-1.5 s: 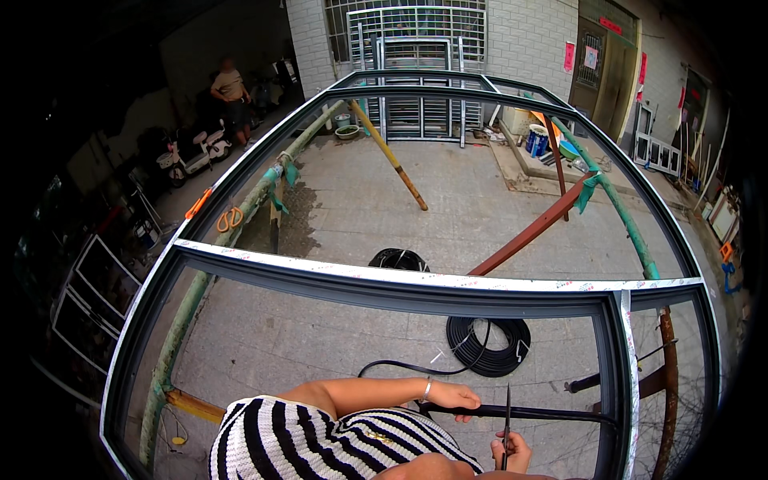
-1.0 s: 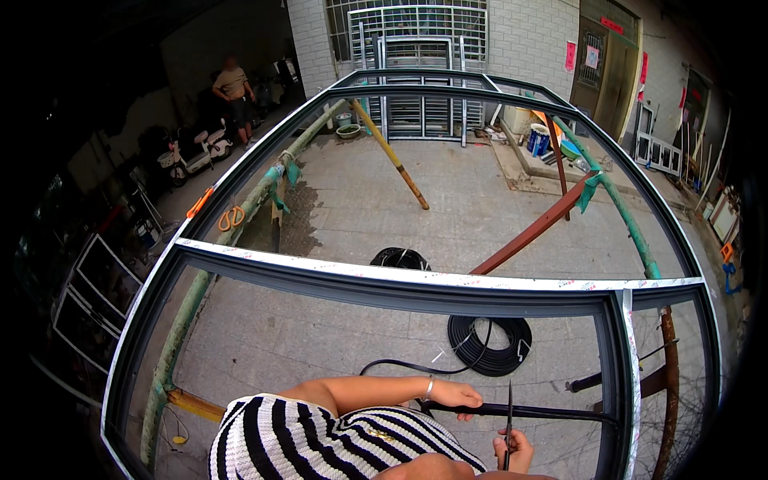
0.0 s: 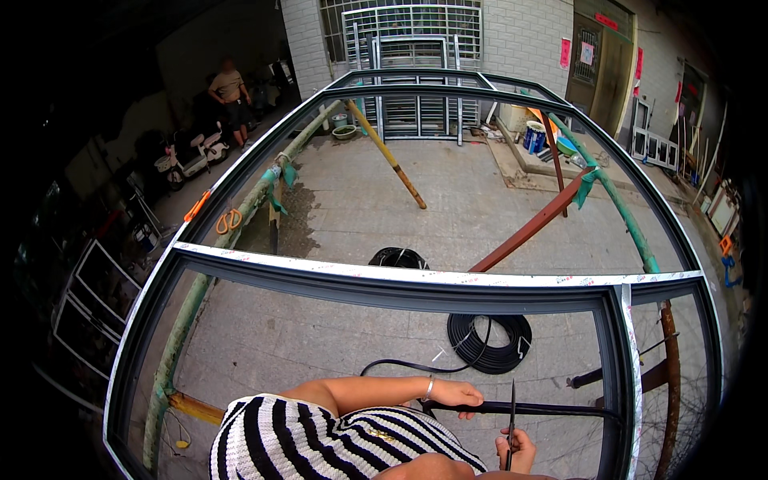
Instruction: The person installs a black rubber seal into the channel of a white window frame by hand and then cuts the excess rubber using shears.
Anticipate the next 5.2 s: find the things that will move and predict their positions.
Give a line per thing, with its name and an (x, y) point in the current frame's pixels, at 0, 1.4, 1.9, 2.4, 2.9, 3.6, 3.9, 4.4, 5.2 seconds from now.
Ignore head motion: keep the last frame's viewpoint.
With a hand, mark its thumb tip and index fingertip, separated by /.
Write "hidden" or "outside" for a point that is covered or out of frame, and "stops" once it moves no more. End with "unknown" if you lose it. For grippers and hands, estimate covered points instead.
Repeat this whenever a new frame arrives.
large metal shears with black handles: (512, 430) (494, 440) (468, 431) (467, 428) (463, 428) (462, 432) (460, 438) (459, 437) (471, 437)
black rubber seal strip: (490, 407) (523, 368) (507, 381) (508, 382) (507, 382) (504, 386) stops
left hand: (483, 403)/(471, 416) (511, 372)/(528, 369) (491, 387)/(505, 387) (491, 390)/(500, 393) (492, 390)/(501, 393) (489, 396)/(506, 389) stops
right hand: (500, 440)/(504, 434) (472, 446)/(501, 441) (448, 435)/(475, 435) (445, 429)/(468, 434) (442, 428)/(466, 432) (441, 431)/(466, 435) (441, 434)/(466, 437) (442, 436)/(467, 439) (453, 442)/(473, 445)

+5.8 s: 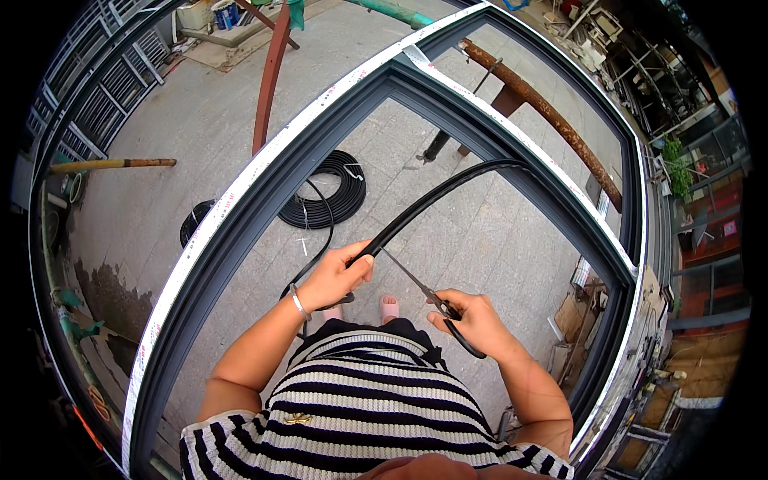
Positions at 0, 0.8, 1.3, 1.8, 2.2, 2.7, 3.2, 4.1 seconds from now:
large metal shears with black handles: (434, 299) (423, 318) (416, 319) (421, 315) (465, 298) (468, 214) (453, 201) (451, 197)
black rubber seal strip: (377, 244) (394, 255) (393, 254) (390, 255) (374, 245) (375, 236) stops
left hand: (371, 260)/(381, 244) (393, 274)/(397, 251) (392, 273)/(400, 272) (391, 271)/(397, 253) (361, 253)/(374, 256) (354, 245)/(372, 247) stops
right hand: (430, 317)/(435, 303) (412, 337)/(429, 318) (406, 333)/(423, 320) (415, 331)/(431, 317) (472, 321)/(476, 294) (503, 216)/(478, 196) (484, 190)/(464, 179) (485, 186)/(461, 175)

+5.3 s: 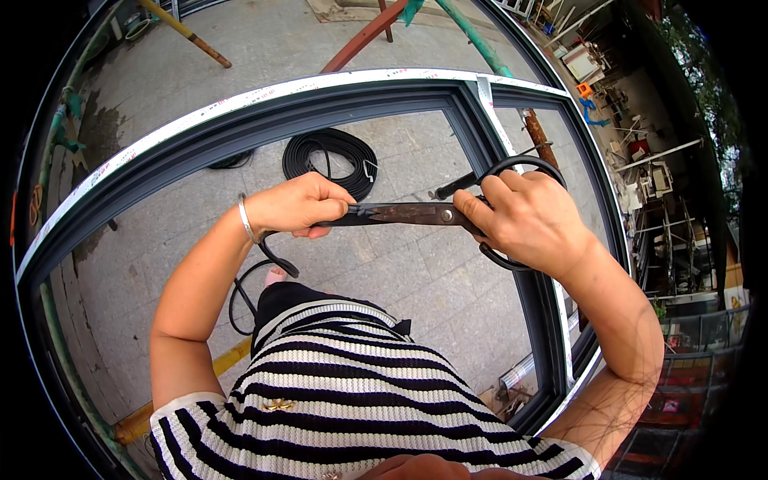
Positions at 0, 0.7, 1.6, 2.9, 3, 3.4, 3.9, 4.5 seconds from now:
large metal shears with black handles: (446, 215) (448, 211) (477, 166) (423, 211) (423, 213) (457, 166) (440, 148) (433, 162)
black rubber seal strip: (359, 214) (359, 214) (366, 208) (355, 208) (354, 209) (364, 177) (366, 158) (394, 135)
left hand: (340, 211)/(356, 222) (339, 211)/(356, 223) (342, 203)/(357, 210) (330, 228)/(329, 226) (323, 228)/(317, 228) (331, 198)/(326, 190) (336, 179)/(329, 171) (371, 165)/(368, 139)
right hand: (484, 215)/(474, 201) (485, 210)/(476, 193) (496, 183)/(499, 166) (385, 208)/(407, 206) (386, 214)/(407, 210) (447, 183)/(464, 170) (419, 176)/(440, 153) (424, 180)/(440, 159)

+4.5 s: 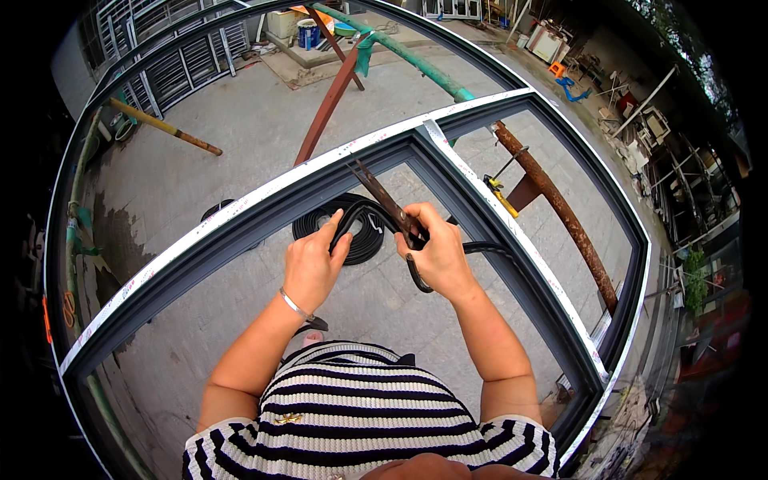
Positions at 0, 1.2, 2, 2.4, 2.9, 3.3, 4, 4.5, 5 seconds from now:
large metal shears with black handles: (401, 220) (406, 221) (482, 226) (428, 317) (431, 356) (392, 344) (384, 339) (387, 345) (435, 334)
black rubber seal strip: (360, 205) (367, 202) (349, 258) (354, 262) (361, 286) (367, 299) (371, 300) (370, 300) (363, 283)
left hand: (348, 238)/(340, 215) (351, 237)/(349, 213) (329, 269)/(337, 266) (332, 271)/(340, 268) (346, 295)/(360, 292) (352, 309)/(364, 303) (353, 309)/(359, 311) (350, 310)/(361, 310) (344, 285)/(357, 288)
right hand: (398, 238)/(405, 215) (400, 240)/(404, 215) (445, 245)/(468, 220) (403, 338)/(419, 314) (392, 372)/(426, 354) (355, 365)/(394, 340) (351, 351)/(389, 337) (359, 356)/(394, 343) (439, 351)/(444, 323)

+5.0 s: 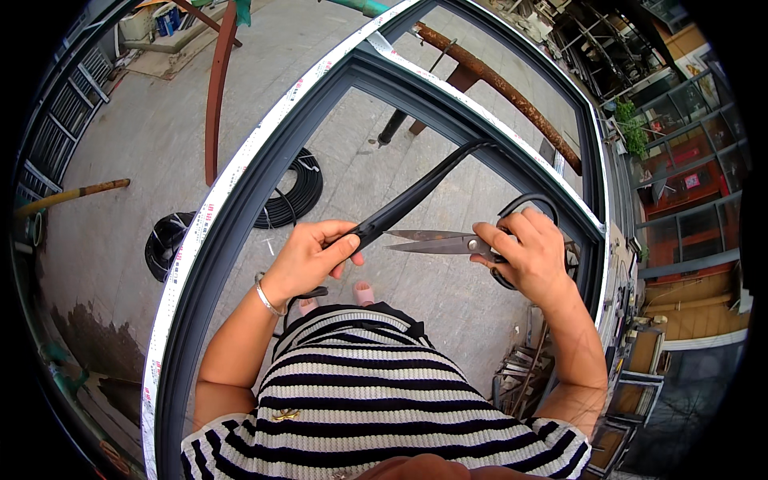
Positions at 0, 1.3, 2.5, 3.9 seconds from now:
large metal shears with black handles: (473, 245) (457, 192) (501, 328) (519, 331)
black rubber seal strip: (372, 228) (377, 233) (475, 252) (394, 245)
left hand: (357, 240)/(366, 236) (367, 245)/(375, 241) (476, 276)/(471, 266) (394, 266)/(391, 260)
right hand: (480, 259)/(480, 231) (483, 182)/(465, 169) (467, 341)/(496, 327) (500, 338)/(517, 323)

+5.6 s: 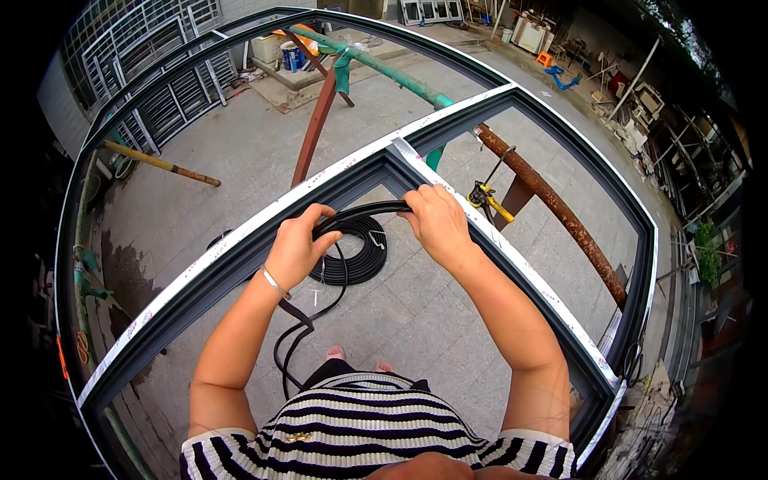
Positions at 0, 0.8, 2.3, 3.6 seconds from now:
black rubber seal strip: (346, 216) (413, 209) (427, 212) (425, 218)
left hand: (339, 235)/(330, 222) (395, 213)/(393, 193) (412, 212)/(412, 200) (410, 227)/(404, 204)
right hand: (400, 217)/(409, 209) (488, 275)/(513, 247) (477, 280)/(501, 264) (474, 279)/(510, 255)

